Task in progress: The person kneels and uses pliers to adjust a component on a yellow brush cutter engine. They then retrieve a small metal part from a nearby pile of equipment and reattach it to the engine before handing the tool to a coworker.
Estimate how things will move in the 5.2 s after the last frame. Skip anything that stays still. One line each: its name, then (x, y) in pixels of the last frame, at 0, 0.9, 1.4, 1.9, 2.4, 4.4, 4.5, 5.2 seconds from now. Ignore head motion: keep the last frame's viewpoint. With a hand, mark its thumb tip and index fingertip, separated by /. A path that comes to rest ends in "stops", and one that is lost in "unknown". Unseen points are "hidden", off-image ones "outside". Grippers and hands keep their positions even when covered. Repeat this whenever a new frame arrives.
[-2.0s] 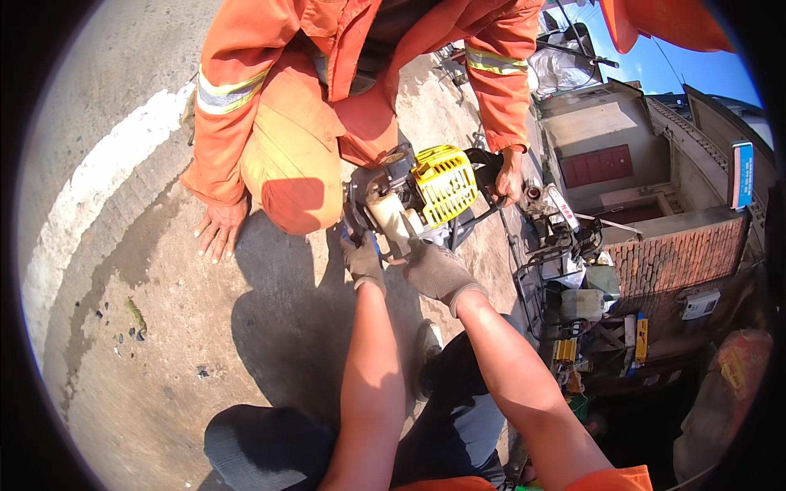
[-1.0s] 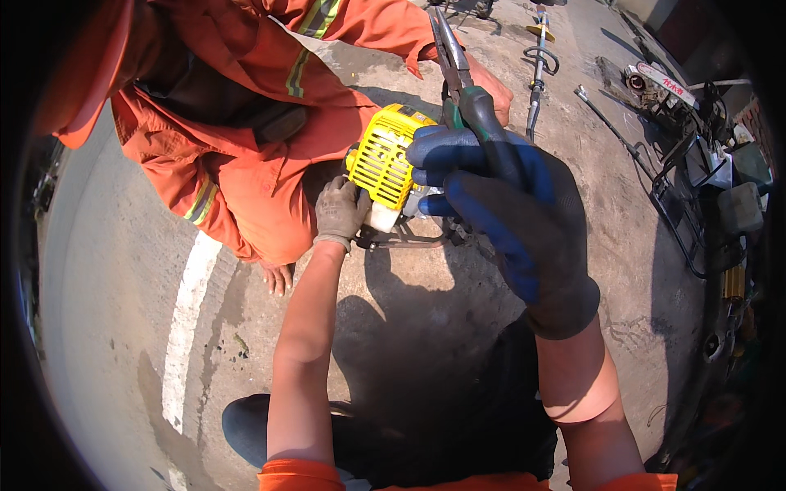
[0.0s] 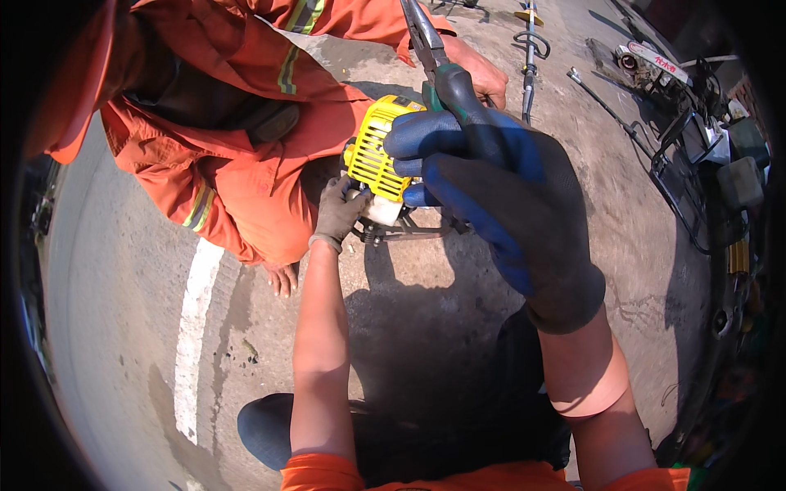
green-handled long-nose pliers: (446, 76) (416, 81) (422, 83) (416, 82) (409, 82) (399, 90) (399, 90) (392, 82)
yellow brush cutter engine: (388, 152) (383, 150) (383, 151) (381, 150) (376, 149) (373, 147) (372, 147) (362, 145)
left hand: (365, 193)/(357, 183) (360, 192)/(356, 178) (363, 188)/(357, 180) (365, 189)/(354, 179) (364, 189)/(356, 177) (358, 182)/(354, 172) (356, 182)/(353, 172) (332, 223)/(328, 207)
right hand: (444, 180)/(427, 159) (414, 171)/(396, 159) (424, 177)/(405, 173) (418, 195)/(398, 172) (408, 191)/(388, 171) (407, 195)/(390, 171) (407, 195)/(390, 171) (388, 159)/(369, 147)

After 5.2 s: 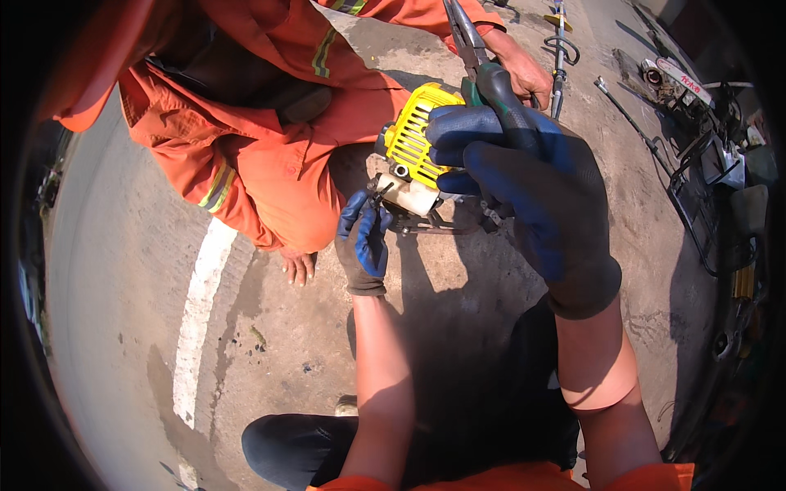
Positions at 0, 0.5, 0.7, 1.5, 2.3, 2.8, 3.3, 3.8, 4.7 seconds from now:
green-handled long-nose pliers: (486, 76) (458, 69) (450, 75) (461, 76) (460, 80) (462, 79) (458, 82) (455, 84) (455, 95)
small black plug with short tube: (377, 193) (439, 252) (429, 251) (413, 254) (408, 254) (416, 252) (410, 253) (410, 254) (419, 254)
left hand: (364, 214)/(361, 197) (431, 262)/(430, 252) (419, 259)/(416, 245) (405, 266)/(398, 245) (401, 263)/(393, 244) (404, 266)/(395, 246) (400, 265)/(390, 247) (399, 265)/(389, 249) (407, 267)/(402, 250)
right hand: (477, 157)/(449, 140) (464, 142)/(439, 120) (452, 147)/(428, 126) (463, 165)/(437, 135) (465, 171)/(434, 141) (465, 172)/(440, 133) (458, 169)/(429, 137) (455, 183)/(434, 155) (455, 168)/(435, 138)

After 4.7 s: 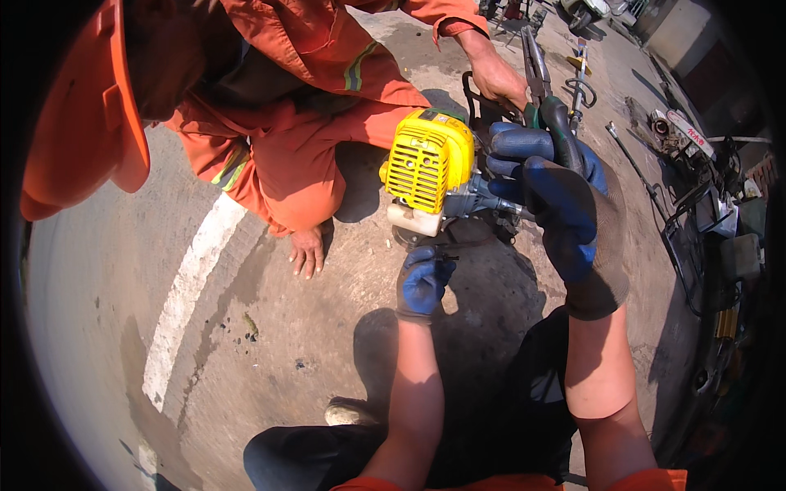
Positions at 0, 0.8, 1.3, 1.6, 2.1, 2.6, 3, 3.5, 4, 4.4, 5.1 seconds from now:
green-handled long-nose pliers: (547, 106) (450, 130) (454, 141) (456, 146) (472, 133) (462, 122) (455, 110) (437, 124) (430, 106) (424, 91) (432, 92)
yellow brush cutter engine: (426, 166) (403, 213) (416, 227) (424, 230) (436, 217) (433, 210) (432, 196) (421, 218) (440, 183) (438, 162) (427, 182)
small black plug with short tube: (442, 258) hidden hidden hidden hidden hidden hidden hidden (421, 283) (427, 283) hidden
left hand: (428, 270)/(425, 253) (442, 273)/(444, 252) (446, 263)/(437, 242) (459, 257)/(444, 240) (470, 255)/(454, 239) (463, 244)/(459, 230) (466, 237)/(457, 217) (453, 256)/(443, 238) (416, 297)/(411, 282) (422, 297)/(416, 283) (434, 256)/(416, 239)
right hand: (541, 161)/(519, 137) (448, 158)/(450, 142) (452, 168)/(456, 145) (459, 175)/(462, 150) (474, 158)/(476, 141) (454, 140)/(461, 125) (443, 125)/(454, 114) (437, 147)/(445, 131) (425, 124)/(438, 116) (421, 107)/(430, 107) (430, 106)/(439, 107)

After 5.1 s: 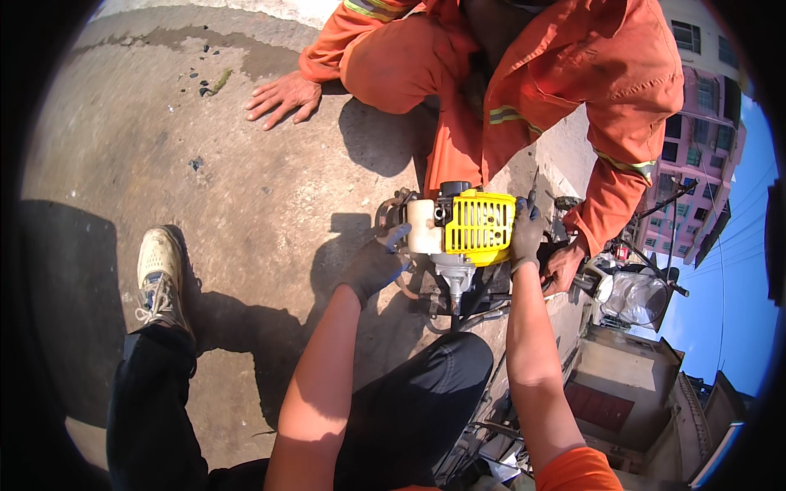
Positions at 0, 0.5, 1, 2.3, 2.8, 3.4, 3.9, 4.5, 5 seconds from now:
green-handled long-nose pliers: (532, 199) (512, 206) (505, 215) (521, 202) (529, 187) (528, 186) (526, 188) stops
yellow brush cutter engine: (478, 227) (448, 237) (440, 249) (456, 243) (471, 231) (471, 227) (468, 228) stops
small black plug with short tube: hidden hidden (355, 258) (373, 241) (381, 236) (415, 213) hidden hidden hidden
left hand: (403, 259)/(403, 232) (397, 263)/(403, 236) (357, 262)/(360, 254) (355, 245)/(362, 241) (368, 240)/(372, 236) (419, 213)/(417, 205) (429, 221)/(428, 210) (423, 220)/(427, 214) (423, 226)/(424, 218)
right hand: (522, 201)/(517, 206) (496, 213)/(503, 212) (489, 226)/(498, 222) (510, 212)/(509, 208) (520, 196)/(515, 194) (520, 195)/(518, 198) (518, 198)/(516, 200) stops

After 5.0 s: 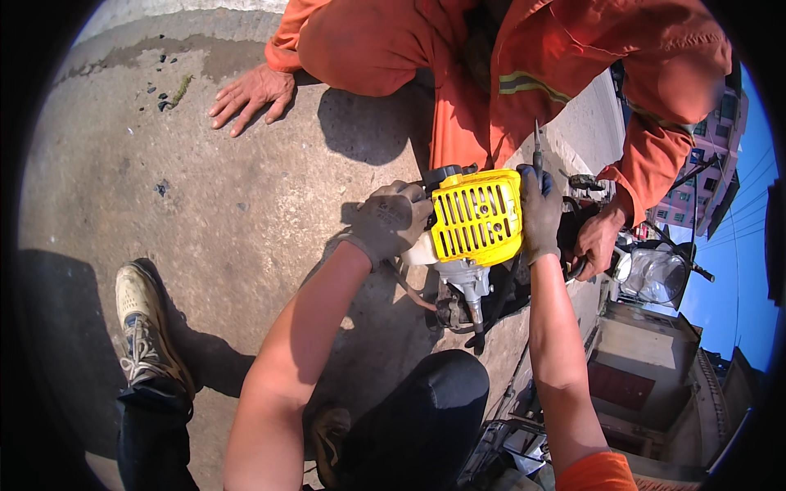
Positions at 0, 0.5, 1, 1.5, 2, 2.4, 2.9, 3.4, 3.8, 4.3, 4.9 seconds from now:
green-handled long-nose pliers: (538, 160) (537, 160) (538, 164) (537, 167) (536, 166) (537, 166) (536, 166) (528, 162) (520, 161) (526, 169) hidden
yellow brush cutter engine: (475, 218) (473, 219) (475, 221) (472, 224) (471, 223) (470, 225) (474, 226) (465, 232) (458, 229) (468, 232) (461, 228)
small black plug with short tube: hidden hidden hidden hidden hidden hidden hidden (327, 241) (306, 235) (301, 242) (285, 255)
left hand: (424, 220)/(425, 210) (428, 221)/(426, 204) (425, 222)/(430, 213) (430, 224)/(426, 210) (420, 227)/(422, 204) (420, 226)/(423, 211) (390, 212)/(388, 199) (319, 248)/(315, 236) (295, 244)/(292, 233) (294, 253)/(288, 241) (277, 256)/(278, 252)
right hand: (528, 171)/(528, 179) (528, 173)/(527, 180) (530, 180)/(529, 181) (527, 180)/(526, 181) (526, 178)/(526, 184) (527, 179)/(526, 186) (531, 181)/(526, 181) (527, 185)/(521, 180) (525, 191)/(527, 185) (526, 212)/(538, 190) (474, 336)/(468, 322)

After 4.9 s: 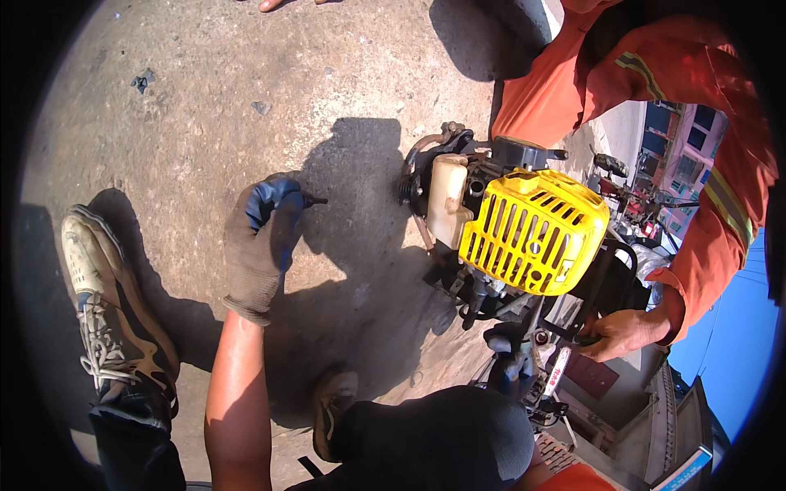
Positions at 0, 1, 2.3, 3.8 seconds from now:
yellow brush cutter engine: (531, 232) (535, 238) (542, 249) (537, 240)
small black plug with short tube: (309, 200) (413, 177) (413, 173) (410, 188)
left hand: (298, 201)/(299, 192) (404, 167)/(408, 169) (398, 162)/(411, 161) (379, 174)/(393, 161)
right hand: (504, 357)/(498, 333) (555, 318)/(552, 297) (544, 326)/(541, 310) (553, 325)/(545, 305)

